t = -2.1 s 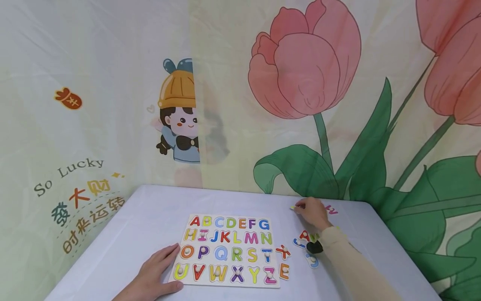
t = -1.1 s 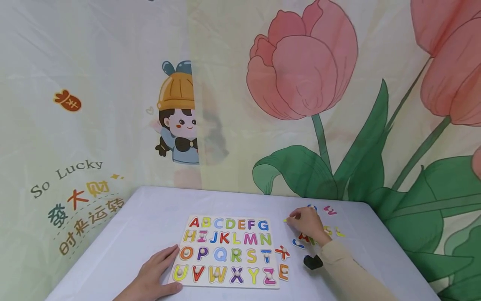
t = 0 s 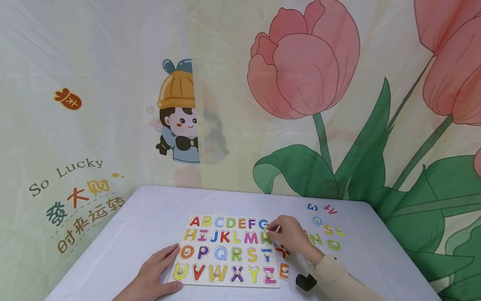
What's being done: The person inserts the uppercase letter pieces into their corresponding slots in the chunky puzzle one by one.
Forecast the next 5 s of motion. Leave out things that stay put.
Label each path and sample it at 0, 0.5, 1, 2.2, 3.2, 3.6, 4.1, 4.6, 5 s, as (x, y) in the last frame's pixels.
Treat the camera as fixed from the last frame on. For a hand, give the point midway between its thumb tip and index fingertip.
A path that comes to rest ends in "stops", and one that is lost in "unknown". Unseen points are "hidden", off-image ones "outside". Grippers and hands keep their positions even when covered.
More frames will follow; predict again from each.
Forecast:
yellow letter Y piece: (267, 231) (256, 258) (253, 273) stops
blue letter J piece: (298, 244) (298, 244) (298, 244) (298, 242) (288, 239) (284, 238) (284, 239) (280, 236) (249, 236)
right hand: (265, 233) (254, 262) (249, 278) (296, 245) (287, 242) (283, 239) (285, 239) (279, 237) (248, 236)

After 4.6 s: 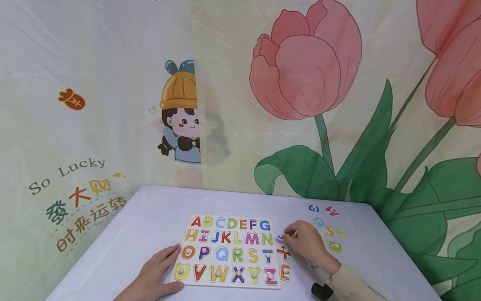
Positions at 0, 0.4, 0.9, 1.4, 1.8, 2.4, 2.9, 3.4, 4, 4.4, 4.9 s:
blue letter J piece: (281, 237) (250, 236) (222, 238) (215, 238) stops
right hand: (280, 238) (249, 237) (221, 237) (212, 237) (215, 236) (275, 240) (281, 254) (284, 249) (286, 247) stops

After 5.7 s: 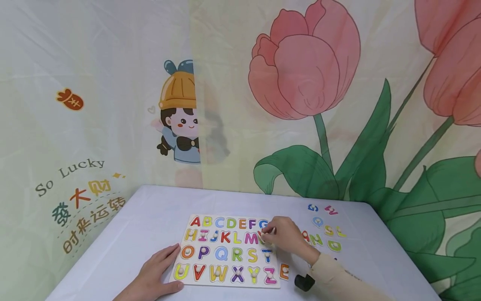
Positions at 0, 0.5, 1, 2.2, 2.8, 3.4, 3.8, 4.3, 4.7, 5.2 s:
red letter K piece: (262, 237) (232, 238) (225, 237) stops
red letter A piece: (305, 237) (305, 237) (305, 237) (305, 237) (305, 237) (305, 237) (305, 237) (305, 237) (303, 235) (285, 226)
right hand: (260, 237) (230, 239) (224, 239) (221, 237) (220, 237) (229, 233) (270, 226) (303, 233) (303, 237) (284, 228)

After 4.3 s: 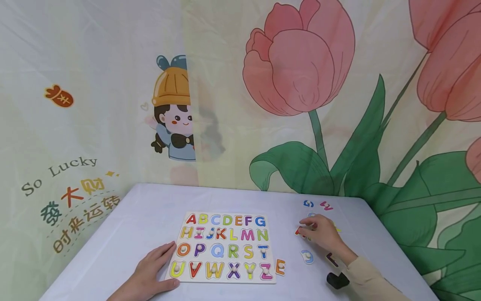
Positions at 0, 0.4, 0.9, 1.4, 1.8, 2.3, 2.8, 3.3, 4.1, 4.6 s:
red letter A piece: (299, 232) (298, 231) (280, 223) (242, 220) (218, 221) (195, 219) stops
right hand: (298, 229) (299, 233) (279, 225) (243, 221) (216, 221) (195, 220) (189, 220) (189, 219) (188, 220) (202, 218)

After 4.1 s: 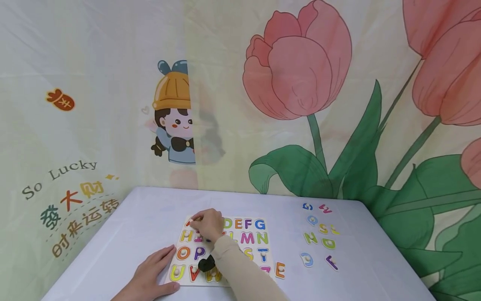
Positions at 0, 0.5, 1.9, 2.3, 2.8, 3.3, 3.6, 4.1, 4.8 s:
green letter N piece: (310, 238) (310, 238) (309, 237) (303, 236) (283, 236) (266, 237) (262, 238) stops
right hand: (188, 222) (202, 221) (309, 239) (303, 237) (283, 236) (266, 238) (261, 238) stops

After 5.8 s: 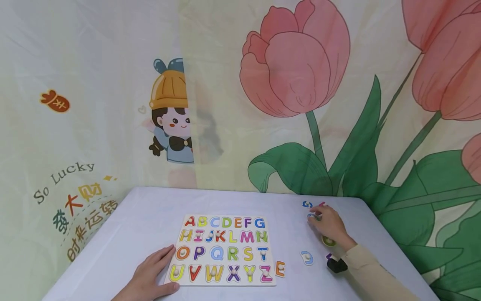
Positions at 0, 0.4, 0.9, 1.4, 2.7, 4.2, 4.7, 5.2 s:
light blue letter Q piece: (312, 217) (312, 217) (305, 216) (274, 228) (214, 254) stops
right hand: (308, 217) (312, 218) (305, 217) (271, 228) (211, 254) (236, 250) (296, 251) (304, 258)

